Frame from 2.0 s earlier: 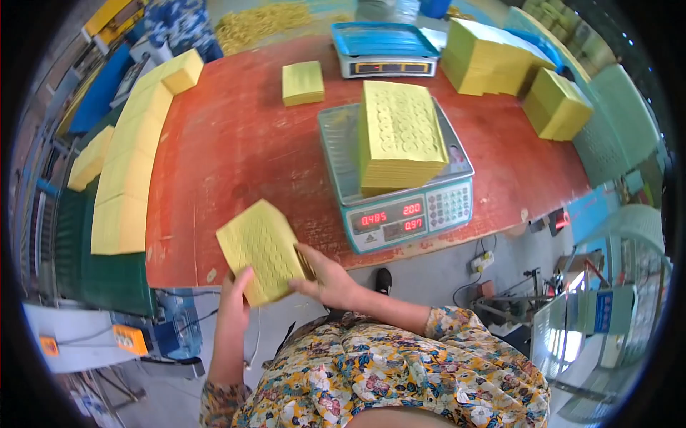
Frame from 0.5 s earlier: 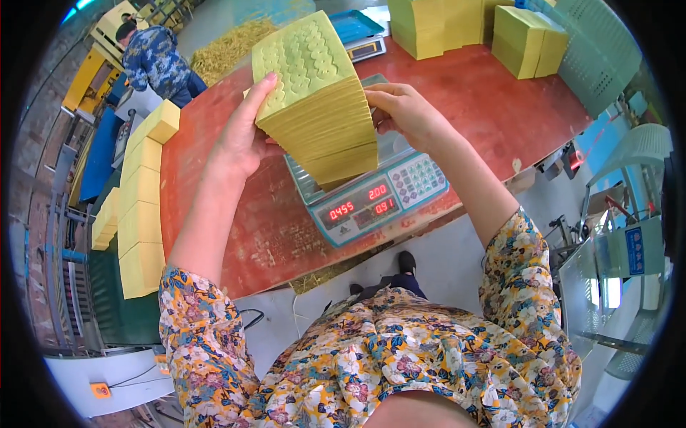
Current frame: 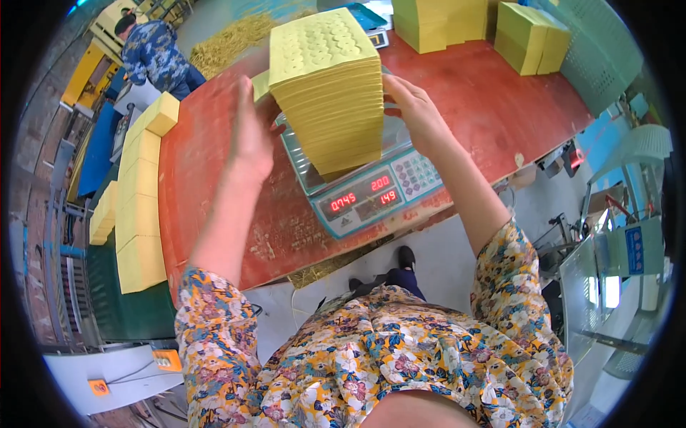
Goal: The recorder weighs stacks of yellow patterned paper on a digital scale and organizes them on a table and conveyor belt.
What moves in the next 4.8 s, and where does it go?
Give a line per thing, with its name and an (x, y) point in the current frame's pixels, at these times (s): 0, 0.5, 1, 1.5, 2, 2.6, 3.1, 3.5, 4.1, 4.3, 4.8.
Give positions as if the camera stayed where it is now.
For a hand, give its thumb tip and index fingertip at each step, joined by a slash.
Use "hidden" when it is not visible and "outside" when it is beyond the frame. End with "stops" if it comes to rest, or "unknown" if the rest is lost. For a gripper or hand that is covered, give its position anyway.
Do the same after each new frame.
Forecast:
stack of yellow patterned paper: (326, 75) (330, 61) stops
stack of yellow patterned paper: (345, 150) (351, 120) stops
thin sheaf of yellow paper: (260, 90) (260, 90) (260, 90) (260, 90) (260, 90) (260, 90) (264, 88) (254, 85) (265, 227) (261, 242) (274, 244)
left hand: (250, 79)/(286, 84) (297, 90)/(311, 81) (234, 219)/(241, 198) (266, 241)/(275, 215) (262, 205)/(269, 188) (266, 106)/(262, 98) (272, 103)/(269, 99) (255, 98)/(253, 98) (245, 265)/(225, 251) (248, 262)/(246, 250) (253, 260)/(259, 259)
right hand: (383, 83)/(370, 81) (364, 61)/(350, 67) (469, 116)/(439, 108) (496, 202)/(470, 182) (468, 175)/(440, 162) (379, 183)/(353, 183) (351, 198)/(337, 191) (331, 198)/(319, 195) (279, 234)/(268, 231) (283, 242)/(267, 236) (301, 241)/(288, 228)

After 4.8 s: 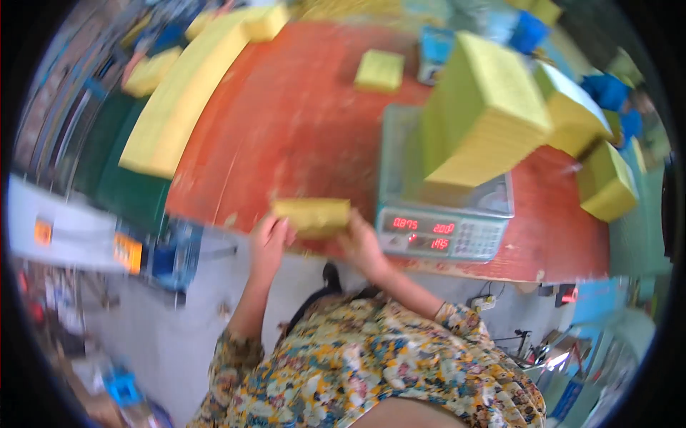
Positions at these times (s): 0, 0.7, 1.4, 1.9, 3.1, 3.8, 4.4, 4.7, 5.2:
stack of yellow patterned paper: (495, 98) (495, 98) (495, 98) (495, 98) (495, 98) (510, 139) (519, 145) (558, 166) (579, 152)
stack of yellow patterned paper: (456, 152) (456, 152) (456, 152) (456, 152) (456, 152) (467, 195) (486, 190) (531, 203) (562, 184)
thin sheaf of yellow paper: (311, 216) (482, 68) (471, 67) (469, 72) (469, 72) (504, 117) (487, 111) (537, 146) (573, 141)
left hand: (284, 221)/(290, 222) (465, 41)/(451, 51) (453, 44)/(436, 56) (285, 199)/(295, 212) (359, 125)/(371, 121) (468, 133)/(469, 138) (525, 114)/(510, 129) (564, 144)/(549, 152) (588, 151)/(576, 155)
right hand: (342, 231)/(338, 212) (530, 81)/(526, 71) (524, 89)/(526, 76) (536, 207)/(534, 195) (518, 193)/(511, 181) (523, 185)/(513, 169) (505, 193)/(492, 186) (542, 207)/(531, 198) (577, 192)/(568, 185)

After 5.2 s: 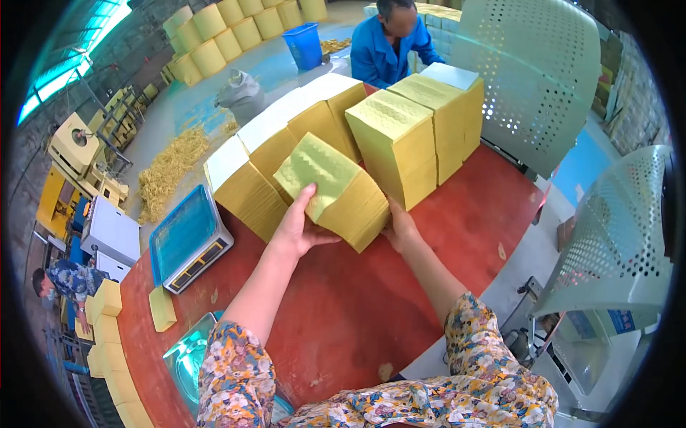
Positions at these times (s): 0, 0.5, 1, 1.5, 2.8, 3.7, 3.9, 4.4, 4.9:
stack of yellow patterned paper: (324, 182) (350, 161) (349, 183) stops
stack of yellow patterned paper: (360, 219) (368, 206) (358, 208) stops
thin sheaf of yellow paper: (315, 171) (340, 147) hidden hidden hidden hidden hidden hidden hidden
stack of yellow patterned paper: (107, 299) (107, 299) (107, 299) (107, 299) (107, 299) (114, 294) (116, 291) (122, 294) (128, 297)
stack of yellow patterned paper: hidden hidden hidden (85, 368) (98, 307) (110, 300) (112, 298) (114, 300) (117, 309)
left hand: (311, 185)/(324, 189) (349, 155)/(362, 167) (188, 361)/(198, 339) outside/(154, 425) (106, 293)/(105, 296) (102, 295)/(100, 298) (107, 291)/(106, 293) (107, 277)/(111, 274) (123, 280)/(122, 276)
right hand: (386, 201)/(375, 201) (397, 243)/(394, 232) (252, 361)/(240, 340) outside/(183, 427) (160, 399)/(154, 393) stops

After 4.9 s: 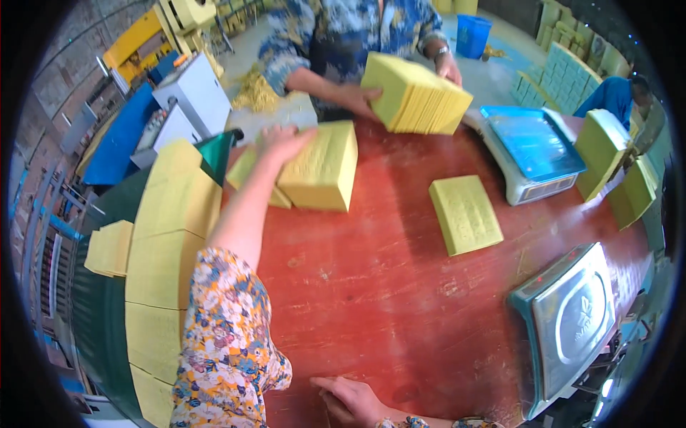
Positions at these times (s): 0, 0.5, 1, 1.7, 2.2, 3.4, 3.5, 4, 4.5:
stack of yellow patterned paper: (320, 166) (353, 346) outside outside outside (591, 318) stops
stack of yellow patterned paper: (257, 177) (266, 339) outside outside outside (303, 392) (324, 389) outside outside
left hand: (315, 133)/(294, 129) (335, 304)/(306, 280) (390, 415)/(362, 388) outside outside (295, 396)/(250, 381) (321, 398)/(278, 378) outside outside
right hand: (324, 401)/(317, 384) outside/(377, 427) (422, 422)/(423, 398) outside outside (567, 420)/(589, 402) outside/(567, 422) (489, 424)/(491, 399) outside

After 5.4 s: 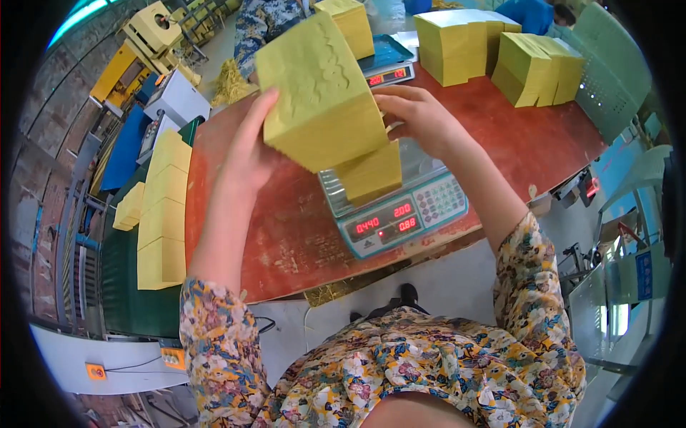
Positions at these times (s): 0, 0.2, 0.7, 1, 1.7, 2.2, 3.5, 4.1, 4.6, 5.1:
stack of yellow patterned paper: (319, 94) (337, 93) (339, 96) (340, 96) (342, 102) (352, 106) stops
thin sheaf of yellow paper: (295, 118) (295, 118) (295, 118) (295, 118) (295, 118) (295, 118) (295, 118) (300, 118) (296, 116) (294, 244)
left hand: (269, 107)/(282, 102) (303, 83)/(311, 90) (302, 88)/(311, 98) (298, 90)/(308, 102) (317, 130)/(324, 127) (292, 302)/(304, 294) (291, 214)/(297, 211) (302, 136)/(299, 130) (294, 129)/(291, 129) (288, 272)/(286, 268)
right hand: (372, 107)/(362, 107) (382, 102)/(373, 108) (382, 107)/(371, 112) (383, 110)/(372, 113) (386, 99)/(368, 102) (472, 237)/(452, 237) (370, 296)/(360, 293) (320, 286)/(312, 277) (323, 286)/(314, 276) (331, 256)/(319, 271)

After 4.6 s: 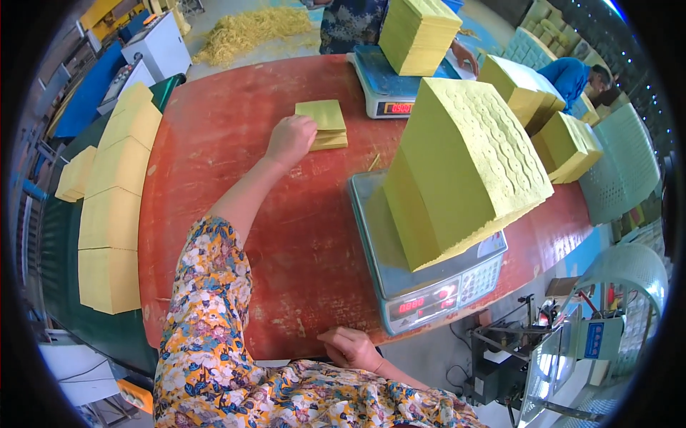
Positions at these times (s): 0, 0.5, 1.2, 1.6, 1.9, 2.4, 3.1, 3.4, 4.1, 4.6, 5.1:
stack of yellow patterned paper: (420, 217) (420, 217) (420, 217) (420, 217) (420, 217) (420, 217) (420, 217) (420, 217) (420, 217) (433, 229) (473, 244)
stack of yellow patterned paper: (477, 160) (477, 160) (477, 160) (477, 160) (477, 160) (477, 160) (477, 160) (477, 160) (477, 160) (474, 172) (525, 193)
thin sheaf of yellow paper: (320, 116) (307, 305) (336, 356) (478, 98) (450, 99) (449, 100) hidden hidden (427, 98) (442, 122) (503, 152)
left hand: (313, 134)/(310, 132) (293, 334)/(292, 331) (316, 381)/(319, 374) (478, 136)/(450, 151) (442, 107)/(427, 126) (445, 123)/(429, 143) (301, 387)/(309, 389) (352, 379)/(356, 377) (329, 284)/(331, 257) (413, 200)/(413, 185) (497, 132)/(489, 155)
right hand: (330, 347)/(323, 337) (347, 319)/(323, 327) (366, 363)/(360, 353) (545, 163)/(536, 111) (501, 122)/(495, 99) (502, 128)/(499, 104) (485, 305)/(479, 301) (487, 296)/(482, 294) (498, 265)/(490, 255) (490, 209)/(471, 191) (520, 230)/(505, 216)

